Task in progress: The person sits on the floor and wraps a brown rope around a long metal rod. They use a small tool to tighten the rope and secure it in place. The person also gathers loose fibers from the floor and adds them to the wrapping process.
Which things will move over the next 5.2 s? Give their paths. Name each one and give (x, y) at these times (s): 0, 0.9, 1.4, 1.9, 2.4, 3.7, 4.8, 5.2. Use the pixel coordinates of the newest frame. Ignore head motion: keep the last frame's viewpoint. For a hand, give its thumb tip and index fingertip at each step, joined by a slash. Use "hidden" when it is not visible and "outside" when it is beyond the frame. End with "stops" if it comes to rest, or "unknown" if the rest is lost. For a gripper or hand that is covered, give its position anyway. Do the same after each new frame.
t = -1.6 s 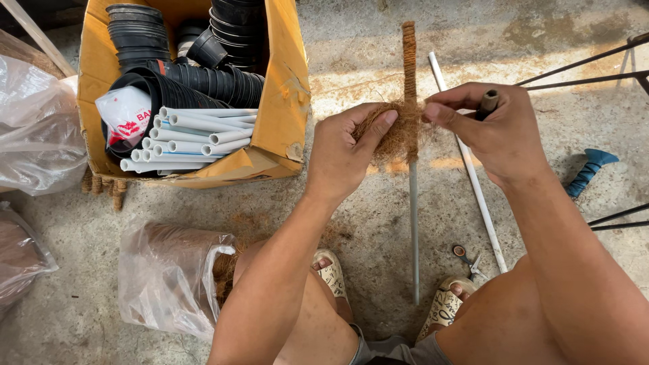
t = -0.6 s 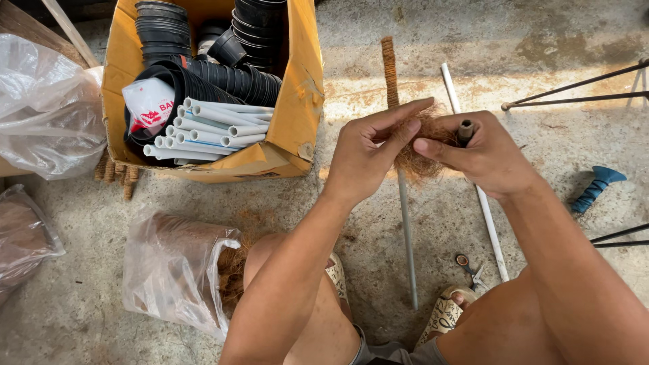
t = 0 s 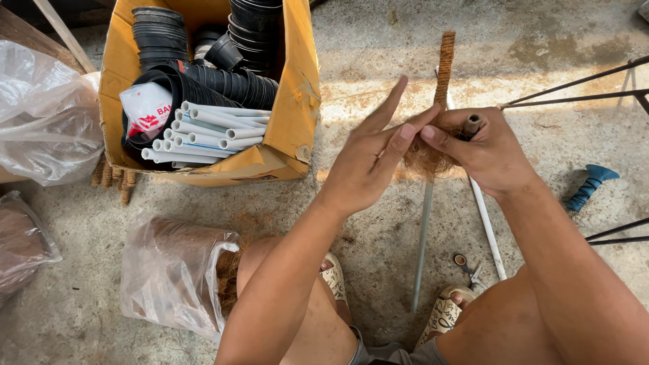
grey pole partly wrapped in brown coir: (430, 177) (424, 169) (401, 177) (408, 196) (440, 187) (431, 182) (432, 195) (412, 188)
clump of brown coconut fiber: (428, 152) (418, 117) (412, 141) (423, 144) (430, 134) (419, 142) (417, 134) (417, 137)
small tube spool of thin thread: (472, 125) (463, 122) (454, 133) (460, 127) (468, 130) (468, 125) (462, 141) (459, 137)
left hand: (412, 134)/(434, 111) (392, 115)/(392, 108) (413, 123)/(432, 89) (438, 178)/(427, 96) (420, 134)/(427, 98) (413, 169)/(386, 85) (434, 170)/(376, 89) (408, 141)/(425, 111)
right hand: (426, 136)/(422, 139) (420, 129)/(412, 124) (418, 141)/(422, 153) (415, 134)/(413, 141) (426, 134)/(412, 131) (435, 119)/(420, 132) (413, 138)/(409, 130) (413, 144)/(409, 145)

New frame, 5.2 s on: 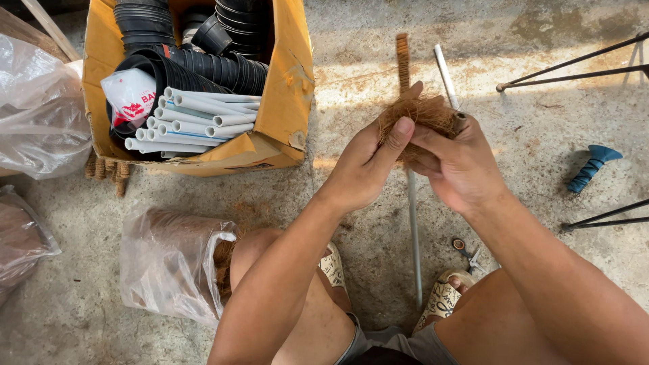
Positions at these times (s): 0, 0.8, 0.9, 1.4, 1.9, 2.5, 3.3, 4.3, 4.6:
grey pole partly wrapped in brown coir: (411, 174) (454, 172) (449, 173) (377, 178) (433, 153) (416, 175) (445, 167) (472, 173) (470, 185)
clump of brown coconut fiber: (416, 122) (403, 146) (402, 146) (385, 146) (374, 140) (390, 158) (349, 146) (451, 180) (452, 190)
small tube spool of thin thread: (459, 121) (471, 131) (469, 138) (433, 172) (500, 127) (457, 131) (481, 135) (583, 131) (508, 146)
left hand: (406, 125)/(424, 94) (400, 136)/(418, 134) (399, 135)/(415, 137) (378, 129)/(398, 138) (368, 120)/(393, 121) (389, 139)/(408, 133) (349, 134)/(348, 140) (450, 165)/(471, 166) (453, 179)/(470, 179)
right hand: (411, 128)/(407, 131) (415, 140)/(406, 115) (419, 134)/(407, 114) (417, 156)/(389, 141) (464, 124)/(435, 117) (400, 146)/(402, 125) (435, 128)/(431, 140) (513, 130)/(568, 109) (468, 149)/(493, 169)

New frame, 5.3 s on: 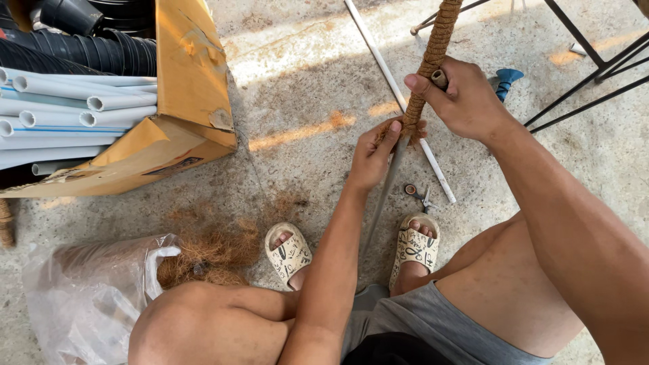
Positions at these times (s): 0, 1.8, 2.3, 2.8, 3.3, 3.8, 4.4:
grey pole partly wrapped in brown coir: (411, 124) (339, 119) (320, 121) (357, 133) (407, 152) (389, 151) (414, 124)
clump of brown coconut fiber: (398, 133) hidden hidden hidden (388, 160) (390, 168) (408, 162)
small tube spool of thin thread: (439, 78) hidden hidden hidden (440, 94) (422, 100) (478, 55)
left hand: (398, 123)/(417, 119) (359, 113)/(346, 141) (339, 109)/(325, 136) (379, 128)/(373, 136) (388, 171)/(395, 147) (365, 170)/(378, 151) (388, 136)/(414, 146)
right hand: (408, 82)/(429, 97) (532, 33)/(555, 49) unknown

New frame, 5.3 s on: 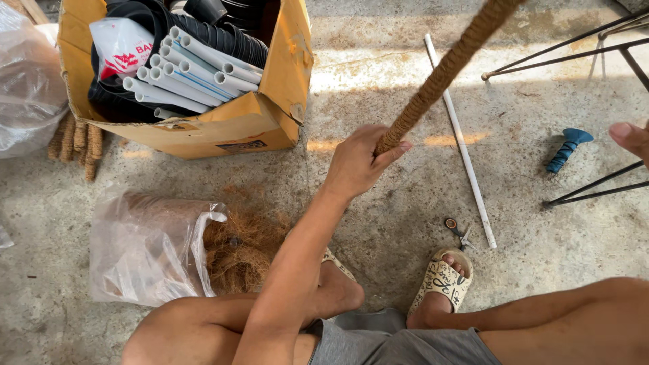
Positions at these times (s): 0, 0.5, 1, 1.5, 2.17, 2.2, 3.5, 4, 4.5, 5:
grey pole partly wrapped in brown coir: (390, 140) (379, 127) (380, 117) (415, 105) (473, 231) (464, 217) (492, 188) (453, 177) (402, 89) (407, 79)
small tube spool of thin thread: hidden hidden hidden hidden (636, 103) (630, 111) hidden (587, 120) (555, 156) (551, 159)
left hand: (407, 144)/(391, 144) (404, 126)/(386, 137) (401, 109)/(390, 138) (422, 104)/(416, 119) (485, 237)/(488, 222) (479, 222)/(481, 211) (478, 187)/(473, 185) (465, 190)/(456, 195) (424, 82)/(401, 114) (420, 82)/(417, 97)
right hand: (579, 144)/(578, 145) (571, 157)/(569, 159) (550, 169)/(548, 171) (464, 304)/(464, 285) (594, 106)/(629, 130) (585, 114)/(607, 136) (511, 134)/(542, 115) (551, 125)/(570, 146) (529, 136)/(544, 175) (532, 144)/(538, 185)

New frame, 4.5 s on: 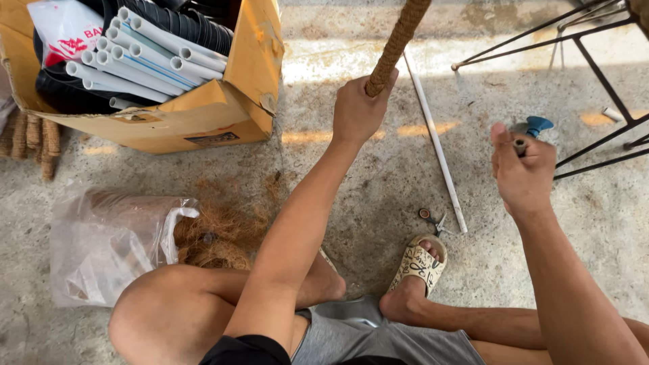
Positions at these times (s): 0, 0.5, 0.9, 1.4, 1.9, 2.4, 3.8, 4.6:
grey pole partly wrapped in brown coir: (376, 84) (381, 75) (426, 81) (484, 238) (457, 158) (413, 113) (416, 127) (427, 115)
small tube spool of thin thread: (520, 147) (517, 150) (547, 135) (591, 113) (541, 162) (497, 203) (486, 150) hidden
left hand: (398, 77)/(376, 109) (393, 78)/(391, 93) (426, 93)/(426, 95) (467, 228)/(460, 225) (464, 173)/(471, 167) (427, 113)/(415, 138) (431, 130)/(426, 138) (430, 117)/(422, 134)
right hand: (497, 129)/(511, 166) (499, 136)/(506, 175) (424, 215)/(435, 222) (537, 121)/(579, 137) (511, 151)/(526, 172) (476, 184)/(492, 219) (465, 137)/(478, 164) (418, 201)/(427, 200)

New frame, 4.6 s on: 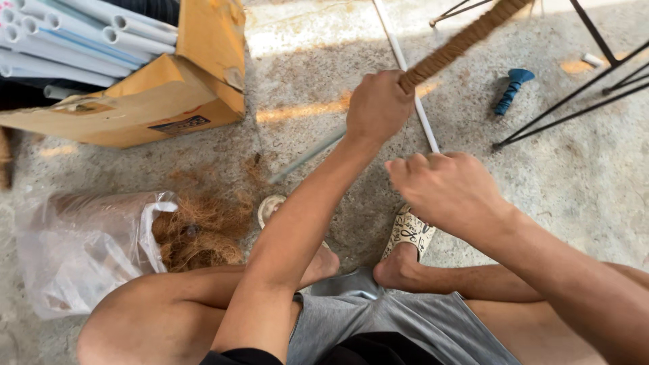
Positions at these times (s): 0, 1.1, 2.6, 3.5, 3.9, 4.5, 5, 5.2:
grey pole partly wrapped in brown coir: (409, 81) (441, 217) (357, 88) (434, 223) (394, 105) (360, 93) (403, 82) (488, 122)
small tube spool of thin thread: hidden (478, 145) (480, 128) (477, 141) (467, 132) (449, 127) hidden hidden
left hand: (412, 83)/(405, 103) (443, 214)/(446, 205) (379, 80)/(364, 113) (433, 211)/(432, 205) (407, 115)/(402, 124) (375, 88)/(363, 123) (405, 88)/(401, 98) (431, 120)/(417, 133)
right hand: (406, 175)/(415, 173) (451, 156)/(499, 160) (456, 110)/(462, 145) (452, 158)/(489, 161) (442, 125)/(454, 155) (432, 112)/(429, 144) (393, 169)/(402, 163) (402, 158)/(413, 154)

